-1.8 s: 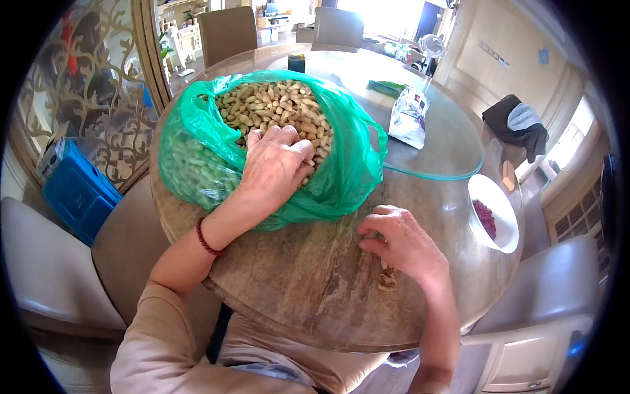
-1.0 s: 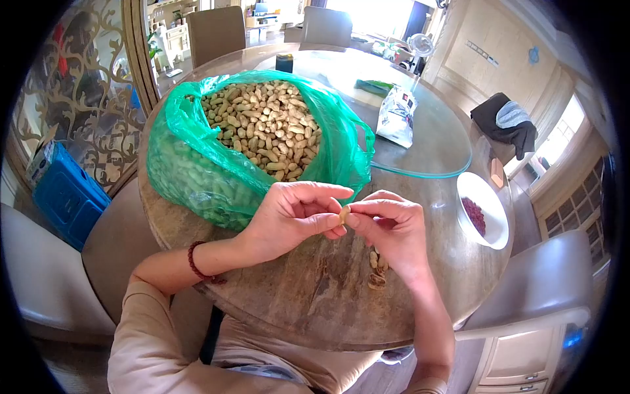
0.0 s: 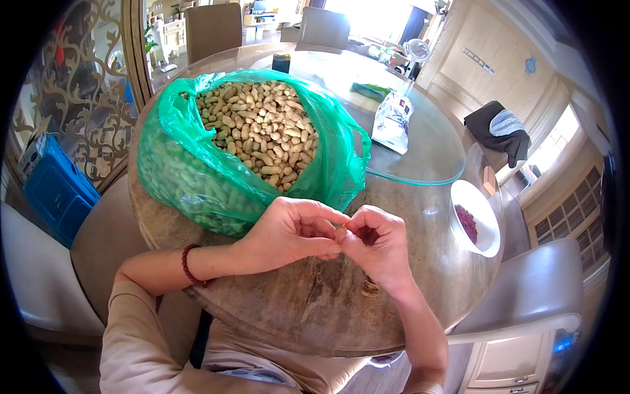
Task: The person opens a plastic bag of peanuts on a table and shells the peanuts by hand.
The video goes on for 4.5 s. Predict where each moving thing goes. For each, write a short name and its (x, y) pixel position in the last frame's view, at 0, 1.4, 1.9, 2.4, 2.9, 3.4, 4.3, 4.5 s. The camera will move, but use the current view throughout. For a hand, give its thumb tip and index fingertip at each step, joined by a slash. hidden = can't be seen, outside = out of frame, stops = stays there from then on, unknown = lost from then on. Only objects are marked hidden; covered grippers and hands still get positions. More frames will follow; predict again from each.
peanut in shell: (340, 232) (336, 223) (340, 216) (340, 249) (340, 281) stops
peanut in shell: hidden hidden hidden hidden hidden (310, 147) (342, 213) (337, 218)
left hand: (336, 246)/(349, 222) (327, 223)/(339, 214) (324, 217)/(342, 208) (337, 275)/(349, 268) (288, 147)/(290, 133) (300, 156)/(302, 148) (334, 220)/(343, 211) (332, 220)/(342, 214)
right hand: (341, 228)/(349, 236) (350, 212)/(336, 207) (353, 211)/(338, 203) (474, 212)/(472, 211) (446, 193)/(448, 189) (406, 192)/(406, 181) (347, 221)/(356, 214) (338, 228)/(348, 224)

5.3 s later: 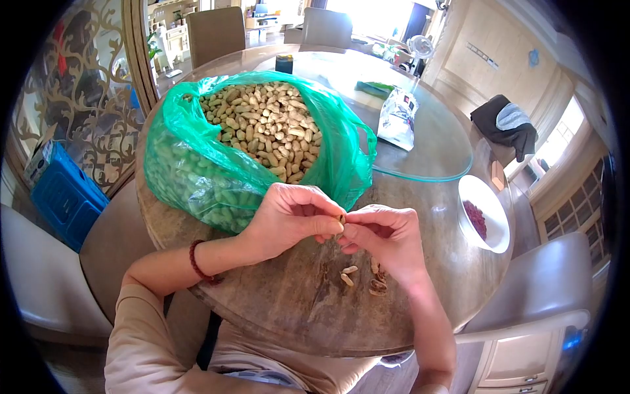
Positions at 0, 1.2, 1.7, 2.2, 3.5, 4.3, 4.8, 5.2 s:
peanut in shell: (341, 223) (369, 260) (368, 260) (368, 260) (368, 260) hidden hidden hidden
peanut in shell: hidden hidden hidden hidden (342, 213) (343, 221) (344, 226) (342, 220)
left hand: (334, 225)/(339, 216) (340, 253)/(352, 229) (293, 166)/(302, 149) (300, 166)/(307, 158) (329, 210)/(329, 201) (339, 228)/(351, 214) (338, 238)/(349, 220) (339, 228)/(338, 220)
right hand: (345, 230)/(341, 218) (379, 258)/(377, 249) (373, 242)/(377, 235) (367, 240)/(372, 234) (356, 225)/(357, 208) (346, 226)/(344, 214) (346, 225)/(347, 227) (345, 219)/(342, 221)

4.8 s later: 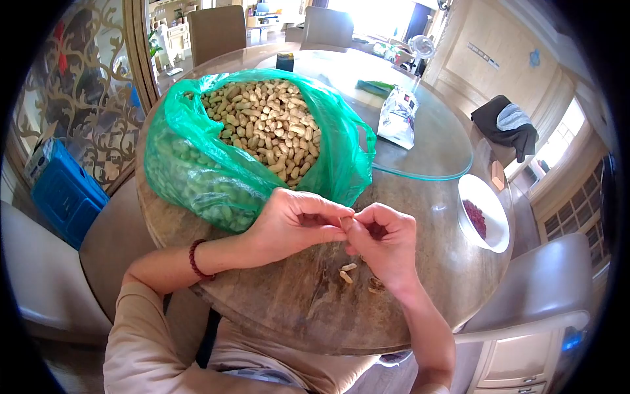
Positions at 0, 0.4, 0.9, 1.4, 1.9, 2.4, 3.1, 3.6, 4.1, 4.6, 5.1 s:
peanut in shell: (344, 223) (341, 217) (342, 217) (347, 225) (341, 230) (346, 212) (336, 244) (330, 263) stops
peanut in shell: hidden hidden hidden hidden hidden hidden hidden hidden (332, 148) (348, 196) hidden
left hand: (338, 235)/(348, 217) (339, 225)/(338, 216) (331, 215)/(330, 206) (336, 228)/(338, 217) (338, 237)/(341, 225) (332, 212)/(336, 204) (351, 279)/(368, 259) (302, 157)/(301, 146) (323, 160)/(321, 152) (346, 214)/(346, 207) (292, 169)/(306, 156)
right hand: (345, 222)/(346, 224) (345, 216)/(341, 218) (351, 217)/(345, 217) (355, 233)/(359, 212) (352, 236)/(352, 226) (372, 212)/(370, 197) (369, 247)/(363, 237) (370, 226)/(367, 218) (372, 217)/(371, 208) (354, 220)/(352, 205) (354, 219)/(348, 207)

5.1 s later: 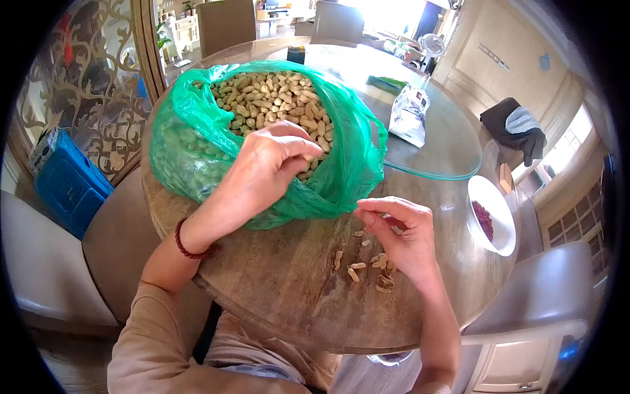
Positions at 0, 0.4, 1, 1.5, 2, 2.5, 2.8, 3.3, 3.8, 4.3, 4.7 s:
peanut in shell: hidden (353, 214) (368, 204) (360, 209) (360, 213) (359, 224) (354, 213) (359, 205) hidden hidden hidden
left hand: (304, 162)/(319, 149) (348, 223)/(359, 206) (354, 214)/(364, 193) (353, 210)/(366, 198) (352, 223)/(358, 202) (354, 234)/(361, 216) (349, 220)/(355, 210) (348, 205)/(359, 194) (318, 149)/(330, 129) (305, 166)/(307, 148) (309, 151)/(311, 140)
right hand: (366, 216)/(360, 203) (354, 225)/(354, 210) (369, 217)/(374, 201) (364, 223)/(370, 211) (360, 222)/(360, 208) (358, 222)/(361, 226) (360, 214)/(356, 217) (370, 205)/(362, 200) (467, 174)/(467, 172) (472, 185)/(479, 177) (414, 185)/(414, 178)

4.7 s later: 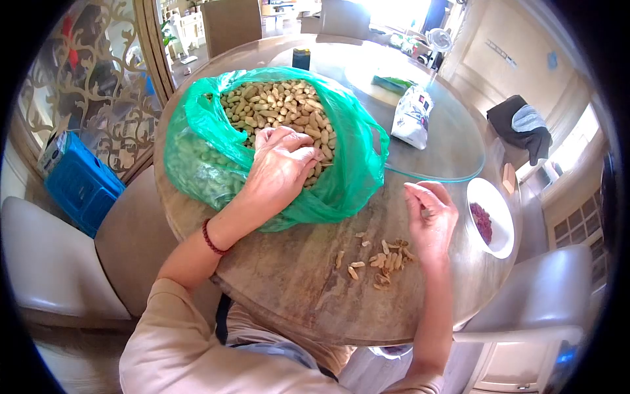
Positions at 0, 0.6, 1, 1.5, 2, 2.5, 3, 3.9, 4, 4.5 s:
peanut in shell: hidden (322, 161) (347, 200) (350, 205) (354, 210) (357, 214) (371, 244) hidden hidden hidden
left hand: (313, 161)/(314, 152) (316, 165)/(320, 155) (336, 200)/(347, 190) (293, 173)/(288, 163) (302, 188)/(308, 175) (346, 218)/(354, 205) (351, 252)/(366, 236) (286, 153)/(282, 148) stops
right hand: (410, 193)/(410, 187) (399, 199)/(399, 193) (361, 217)/(368, 199) (340, 214)/(344, 203) (352, 218)/(352, 212) (368, 211)/(356, 216) (384, 238)/(383, 224) (310, 363)/(309, 358) (309, 367)/(306, 362) (305, 369)/(305, 366)

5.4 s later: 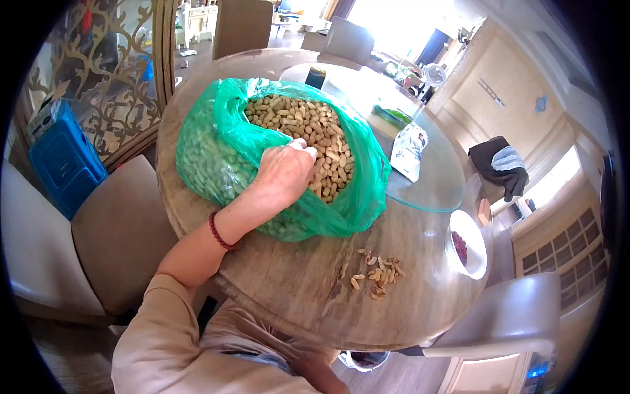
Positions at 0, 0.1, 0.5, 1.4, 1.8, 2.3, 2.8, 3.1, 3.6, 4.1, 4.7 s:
peanut in shell: hidden hidden hidden (388, 237) (380, 240) (373, 235) (376, 228) (376, 238) (376, 236) (376, 238) (378, 254)
left hand: (313, 168)/(306, 160) (313, 165)/(306, 162) (321, 162)/(317, 158) (386, 234)/(390, 229) (379, 246)/(384, 234) (370, 240)/(373, 234) (369, 231)/(375, 222) (369, 239)/(380, 232) (373, 239)/(379, 230) (375, 240)/(382, 232) (373, 255)/(378, 247)
right hand: (289, 369)/(287, 367) (323, 385)/(319, 383) (392, 221)/(389, 213) (391, 233)/(391, 236) (380, 238)/(384, 244) (375, 236)/(371, 237) (383, 228)/(372, 228) (379, 230)/(368, 226) (381, 232)/(371, 223) (382, 235)/(374, 222) (383, 241)/(376, 225)

